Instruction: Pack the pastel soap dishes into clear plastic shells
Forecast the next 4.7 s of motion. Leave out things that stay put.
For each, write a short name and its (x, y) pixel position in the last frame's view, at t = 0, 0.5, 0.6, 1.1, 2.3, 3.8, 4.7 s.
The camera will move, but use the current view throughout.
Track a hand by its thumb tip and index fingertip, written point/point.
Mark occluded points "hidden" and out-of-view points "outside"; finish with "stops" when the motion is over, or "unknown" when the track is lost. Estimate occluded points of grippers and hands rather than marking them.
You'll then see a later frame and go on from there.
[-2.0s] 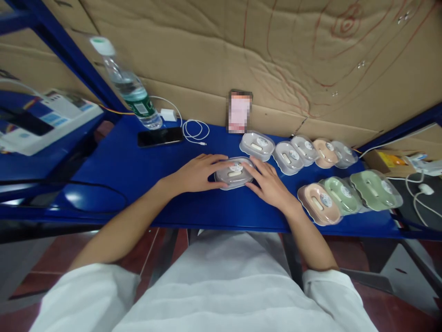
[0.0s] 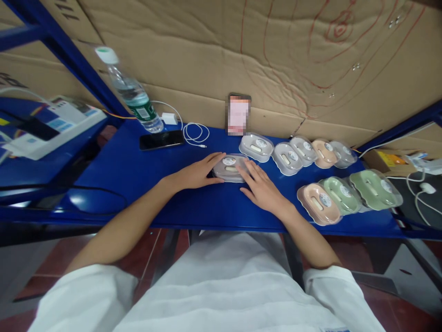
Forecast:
grey soap dish shell: (231, 171) (233, 170) (233, 171) (234, 171) (212, 157) (210, 143) (201, 147)
clear soap dish lid: (230, 164) (232, 163) (233, 164) (233, 164) (189, 139) (186, 143) (186, 143)
grey soap dish shell: (256, 148) (256, 148) (256, 148) (256, 148) (249, 164) (233, 146) (233, 146)
grey soap dish shell: (287, 160) (287, 160) (287, 160) (287, 160) (287, 160) (281, 153) (282, 142)
clear soap dish lid: (290, 156) (290, 156) (290, 156) (290, 156) (290, 156) (285, 149) (285, 138)
left hand: (224, 181)/(226, 154) (224, 181)/(228, 153) (224, 181)/(229, 154) (224, 181)/(234, 165) (209, 152)/(206, 136) (212, 155)/(218, 147) (236, 158)/(239, 150)
right hand: (243, 187)/(236, 165) (245, 187)/(238, 168) (245, 187)/(239, 169) (245, 187)/(238, 171) (257, 153)/(256, 146) (272, 159)/(280, 146) (283, 143)/(288, 133)

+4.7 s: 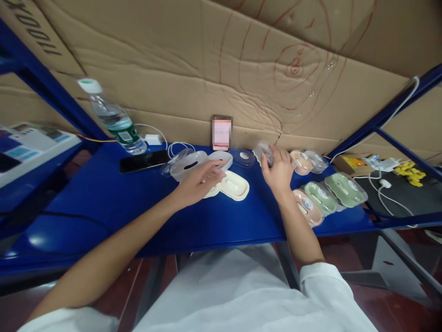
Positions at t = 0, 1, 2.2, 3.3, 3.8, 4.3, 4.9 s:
grey soap dish shell: (264, 155) (222, 178) (259, 151) stops
clear soap dish lid: (266, 151) (246, 159) hidden (256, 163) stops
cream soap dish tray: (234, 186) (234, 186) (237, 192) (216, 183) (220, 194) stops
pink soap dish shell: (308, 208) (308, 208) (308, 208) (285, 202) (230, 178) (222, 168) (223, 173)
clear soap dish lid: (308, 204) (308, 204) (308, 204) (287, 197) (235, 165) (239, 158) (236, 153)
left hand: (223, 173)/(226, 165) (230, 188)/(234, 173) (238, 193)/(239, 176) (238, 203)/(232, 204) (232, 180)/(218, 159) (226, 178)/(206, 152) (230, 183)/(214, 157)
right hand: (264, 156)/(268, 147) (242, 172)/(238, 159) (240, 170)/(241, 159) (283, 212)/(281, 195) (247, 168)/(237, 156) (247, 171)/(239, 160) (231, 191)/(226, 176)

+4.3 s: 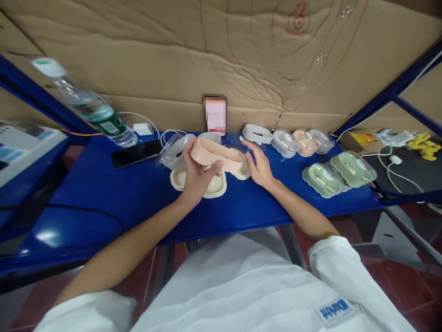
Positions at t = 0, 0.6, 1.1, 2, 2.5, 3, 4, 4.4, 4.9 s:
pink soap dish shell: (216, 155) (219, 160) (226, 153) (229, 140) stops
cream soap dish tray: hidden hidden (215, 163) (221, 160) (280, 137) stops
grey soap dish shell: (285, 143) (285, 143) (285, 143) (285, 143) (281, 139) (277, 156) (264, 187) (265, 185) (257, 182)
clear soap dish lid: (287, 138) (287, 138) (287, 138) (287, 138) (283, 146) (280, 152) (262, 177) (269, 158) (272, 153)
left hand: (223, 165)/(198, 137) (228, 171)/(208, 143) (228, 170)/(204, 144) (230, 181)/(208, 152) (231, 181)/(233, 164) (236, 192)/(244, 191) (239, 199)/(250, 192) (239, 201)/(250, 193) (238, 197)/(251, 187)
right hand: (245, 156)/(236, 145) (229, 179)/(223, 162) (240, 164)/(235, 152) (238, 171)/(230, 166) (273, 140)/(273, 129) (273, 159)/(281, 149) (263, 181)/(258, 171) (273, 166)/(268, 166) (250, 187)/(253, 185)

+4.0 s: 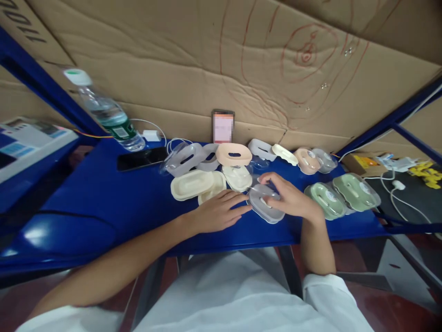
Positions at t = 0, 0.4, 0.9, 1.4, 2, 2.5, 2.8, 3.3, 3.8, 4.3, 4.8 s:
grey soap dish shell: (265, 204) (267, 202) (259, 198) (262, 196) (269, 173) (272, 181) stops
clear soap dish lid: (266, 196) (274, 176) (277, 172) stops
cream soap dish tray: hidden hidden (262, 214) (256, 218) (232, 179) (231, 189) (234, 193) (234, 193) (234, 193) (242, 207) (242, 207)
green soap dish shell: (327, 201) (327, 201) (327, 201) (327, 201) (327, 201) (327, 201) (327, 201) (327, 201) (327, 201) (320, 199) (304, 200)
clear soap dish lid: (330, 196) (330, 196) (330, 196) (330, 196) (330, 196) (330, 196) (330, 196) (330, 196) (330, 196) (324, 195) (312, 197)
left hand: (239, 215)/(251, 208) (239, 216)/(250, 208) (239, 212)/(252, 203) (250, 230)/(263, 228) (232, 197)/(237, 198) (233, 207)/(240, 203) (238, 216)/(243, 214) (238, 216)/(244, 215) (239, 216)/(243, 215) (240, 226)/(246, 224) (247, 253)/(252, 189)
right hand: (265, 197)/(260, 187) (276, 182)/(270, 183) (252, 203)/(254, 200) (260, 192)/(256, 187) (268, 186)/(257, 176) (259, 191)/(251, 181) (258, 188)/(251, 180) (253, 192)/(246, 185) (254, 191)/(247, 185) (312, 210)/(327, 195) (295, 217)/(311, 193)

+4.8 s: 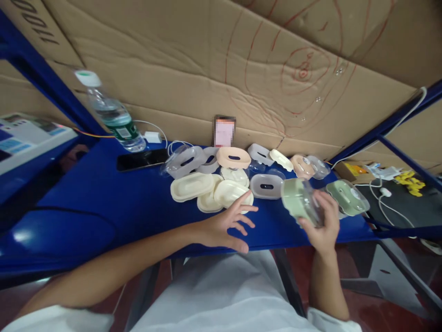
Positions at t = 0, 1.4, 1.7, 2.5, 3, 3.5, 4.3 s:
green soap dish shell: (300, 202) (235, 189) (233, 188) (240, 179) (255, 148) (247, 149) (247, 149)
clear soap dish lid: (308, 199) (261, 169) stops
cream soap dish tray: hidden hidden hidden (223, 190) (234, 192) (230, 187) (258, 147)
left hand: (247, 252)/(252, 191) (240, 214)/(240, 181) (240, 211)/(241, 185) (240, 206)/(238, 176) (241, 209)/(234, 172) (239, 203)/(230, 168) (239, 198)/(237, 173)
right hand: (292, 219)/(307, 196) (243, 216)/(236, 194) (247, 204)/(236, 192) (247, 202)/(239, 185) (254, 165)/(247, 156) (245, 204)/(238, 187) (278, 150)/(275, 140)

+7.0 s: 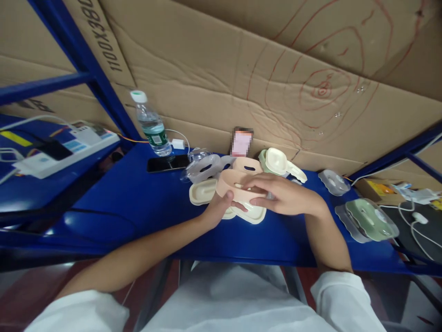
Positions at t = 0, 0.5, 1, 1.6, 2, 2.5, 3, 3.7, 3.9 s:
pink soap dish shell: (240, 188) (222, 144) (204, 143) stops
cream soap dish tray: hidden (240, 189) (237, 181) (225, 158) (222, 152) stops
green soap dish shell: (371, 219) (371, 219) (371, 219) (371, 219) (371, 219) (362, 216) (292, 201) (254, 212) (254, 211)
clear soap dish lid: (378, 216) (378, 216) (378, 216) (378, 216) (378, 216) (367, 212) (300, 198) (234, 151) (221, 153)
left hand: (231, 187)/(241, 177) (232, 175)/(233, 178) (226, 169)/(227, 169) (239, 184)/(242, 172) (250, 201)/(253, 196) (254, 206)/(256, 208) (257, 227)/(255, 184) (255, 219)/(251, 186) (255, 217)/(250, 185)
right hand: (248, 201)/(238, 194) (227, 150)/(227, 151) (236, 180)/(231, 177) (241, 156)/(237, 152) (312, 174)/(305, 170) (354, 219)/(369, 210) (299, 222)/(305, 202) (231, 156)/(230, 144) (224, 156)/(224, 142)

